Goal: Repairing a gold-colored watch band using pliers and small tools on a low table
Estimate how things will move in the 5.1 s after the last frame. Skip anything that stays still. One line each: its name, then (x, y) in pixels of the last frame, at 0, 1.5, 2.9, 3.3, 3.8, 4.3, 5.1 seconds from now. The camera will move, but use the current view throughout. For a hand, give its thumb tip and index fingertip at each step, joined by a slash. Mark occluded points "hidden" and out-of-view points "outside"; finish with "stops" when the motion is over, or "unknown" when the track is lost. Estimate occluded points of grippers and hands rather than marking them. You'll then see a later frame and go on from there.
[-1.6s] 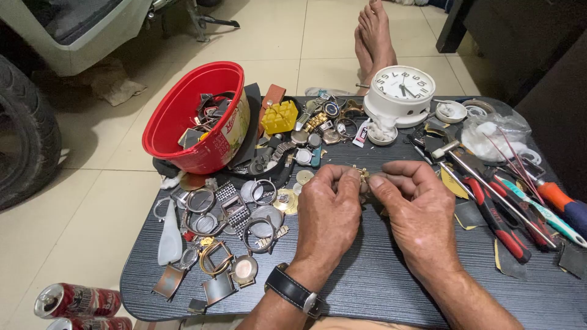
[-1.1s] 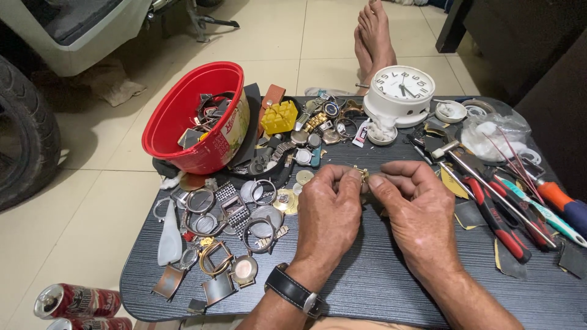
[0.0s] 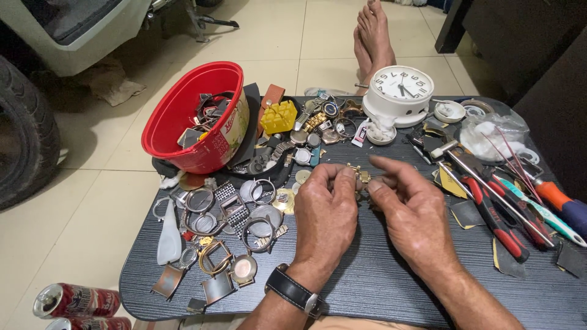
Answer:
left hand: (350, 174)/(354, 180) (350, 176)/(354, 183) (349, 178)/(355, 187) (354, 184)/(356, 193) (355, 183)/(356, 191) (352, 181)/(356, 189) (351, 181)/(355, 186)
right hand: (373, 192)/(370, 162) (366, 187)/(362, 186) (364, 190)/(365, 183) (368, 198)/(366, 196) (369, 197)/(372, 181) (381, 187)/(372, 167) (379, 184)/(379, 178)

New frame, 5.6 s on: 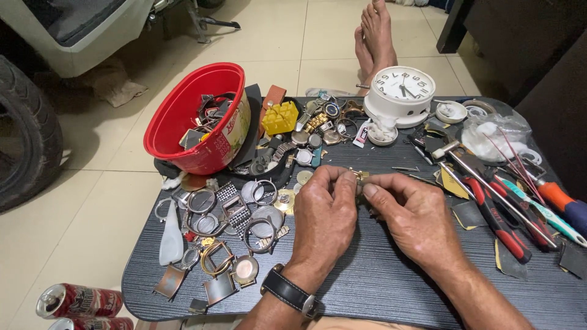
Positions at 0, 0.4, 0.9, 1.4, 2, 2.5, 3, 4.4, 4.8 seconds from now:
gold watch band: (360, 181) (360, 179) (360, 179) (361, 178) (365, 184) (358, 192) (357, 185) (371, 188) (366, 188)
small watchmaker's hammer: (491, 189) (491, 189) (491, 189) (491, 189) (491, 189) (491, 189) (491, 189) (427, 191) (419, 195)
left hand: (351, 179)/(354, 185) (351, 178)/(354, 185) (347, 178)/(356, 185) (350, 180)/(358, 187) (356, 184)/(362, 201) (362, 197)/(372, 188) (363, 189)/(366, 184) (368, 195)/(368, 192) (366, 193)/(364, 195)
right hand: (369, 195)/(363, 187) (370, 186)/(367, 188) (370, 182)/(366, 182) (366, 183)/(364, 183) (371, 199)/(364, 178) (375, 192)/(371, 188) (412, 177)/(415, 168) (417, 191)/(416, 183) (406, 196)/(405, 193)

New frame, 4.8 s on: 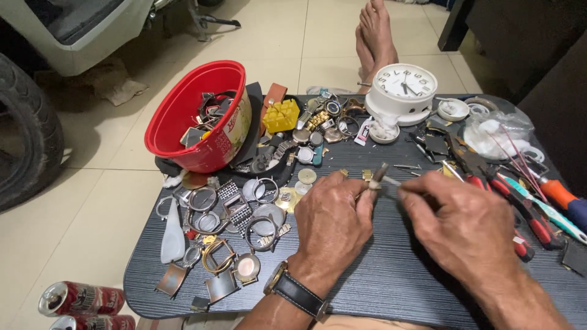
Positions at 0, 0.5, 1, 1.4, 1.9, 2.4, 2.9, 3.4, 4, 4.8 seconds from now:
gold watch band: (369, 187) (368, 175) (374, 182) (374, 184) (375, 187) (369, 177) (357, 212) (355, 196) (354, 179) (356, 181)
small watchmaker's hammer: (422, 194) (433, 200) (436, 208) stops
red and black combination pliers: (490, 188) (490, 188) (490, 188) (490, 188) (490, 188) (490, 188) (491, 181) (499, 186) (424, 225) (424, 226)
left hand: (369, 193)/(366, 194) (362, 182)/(364, 180) (365, 186)/(368, 181) (365, 186)/(363, 191) (366, 184)/(364, 193) (363, 179)/(363, 191) (353, 173)/(360, 182) (354, 176)/(360, 185) (346, 166)/(351, 176) (349, 167)/(355, 180)
right hand: (409, 196)/(407, 193) (416, 193)/(415, 189) (387, 185)/(382, 196) (385, 189)/(380, 197) (385, 191)/(382, 198) (452, 172)/(475, 156) (470, 183)/(500, 169) (487, 176)/(507, 155) (425, 222)/(396, 198) (436, 229)/(392, 199)

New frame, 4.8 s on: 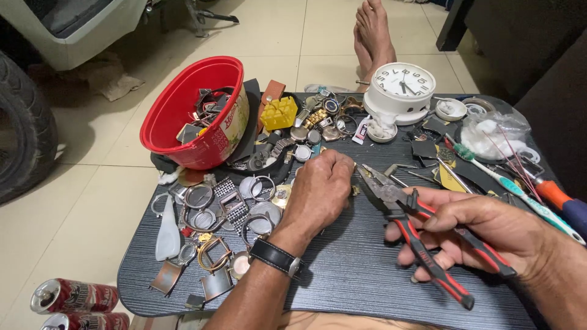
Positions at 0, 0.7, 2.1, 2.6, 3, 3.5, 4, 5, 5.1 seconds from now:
gold watch band: (354, 179) (355, 178) (353, 182) (353, 195) (351, 200) (371, 188) (365, 196) (336, 182) (339, 181)
red and black combination pliers: (422, 223) (426, 226) (446, 226) (464, 176) (477, 183) stops
left hand: (347, 164)/(353, 177) (349, 164)/(353, 179) (346, 160)/(353, 168) (359, 168)/(359, 163) (356, 169)/(359, 160) (366, 182)/(370, 165) (359, 187)/(354, 170) (324, 167)/(328, 166) (328, 169)/(332, 168)
right hand: (433, 226)/(390, 197) (422, 226)/(392, 210) (441, 225)/(408, 198) (448, 184)/(457, 150) (419, 190)/(437, 197) (376, 180)/(370, 198) (377, 179)/(365, 180) (368, 188)/(372, 182) (375, 184)/(381, 178)

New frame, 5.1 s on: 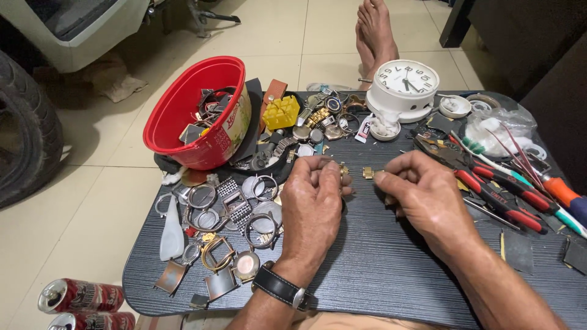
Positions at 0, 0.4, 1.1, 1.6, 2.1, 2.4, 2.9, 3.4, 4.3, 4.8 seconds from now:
gold watch band: (342, 178) (352, 181) (355, 175) (359, 175) (362, 175) (363, 181) (365, 181) (367, 176) (366, 174) (374, 190)
left hand: (330, 166)/(334, 165) (343, 169)/(346, 167) (352, 183)/(339, 156) (354, 183)/(341, 154) (363, 184)/(360, 177) (357, 181)/(361, 181) (357, 183)/(363, 183) (357, 184)/(360, 187) (358, 181)/(362, 178) (367, 199)/(368, 193)
right hand: (378, 181)/(384, 175) (381, 166)/(383, 156) (365, 173)/(368, 160) (367, 172)/(368, 161) (367, 180)/(369, 165) (371, 180)/(373, 166) (373, 184)/(374, 166) (371, 186)/(376, 167) (374, 186)/(373, 172) (415, 182)/(410, 171)

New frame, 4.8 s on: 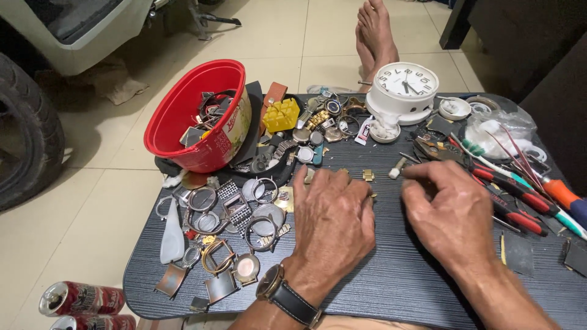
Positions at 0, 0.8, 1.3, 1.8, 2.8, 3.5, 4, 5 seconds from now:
small watchmaker's hammer: (449, 193) (437, 196) (432, 207) (417, 212) (421, 209) (425, 211) (422, 213) (427, 209)
left hand: (366, 204)/(367, 198) (372, 206)/(369, 203) (372, 207)/(371, 205) (371, 206)/(368, 205) (371, 206)/(369, 209) stops
right hand: (414, 187)/(409, 175) (415, 188)/(424, 187) (414, 207)/(414, 199) (388, 199)/(389, 207) (410, 197)/(399, 204) (411, 208)/(404, 205) (405, 210)/(403, 210) (414, 201)/(412, 200)

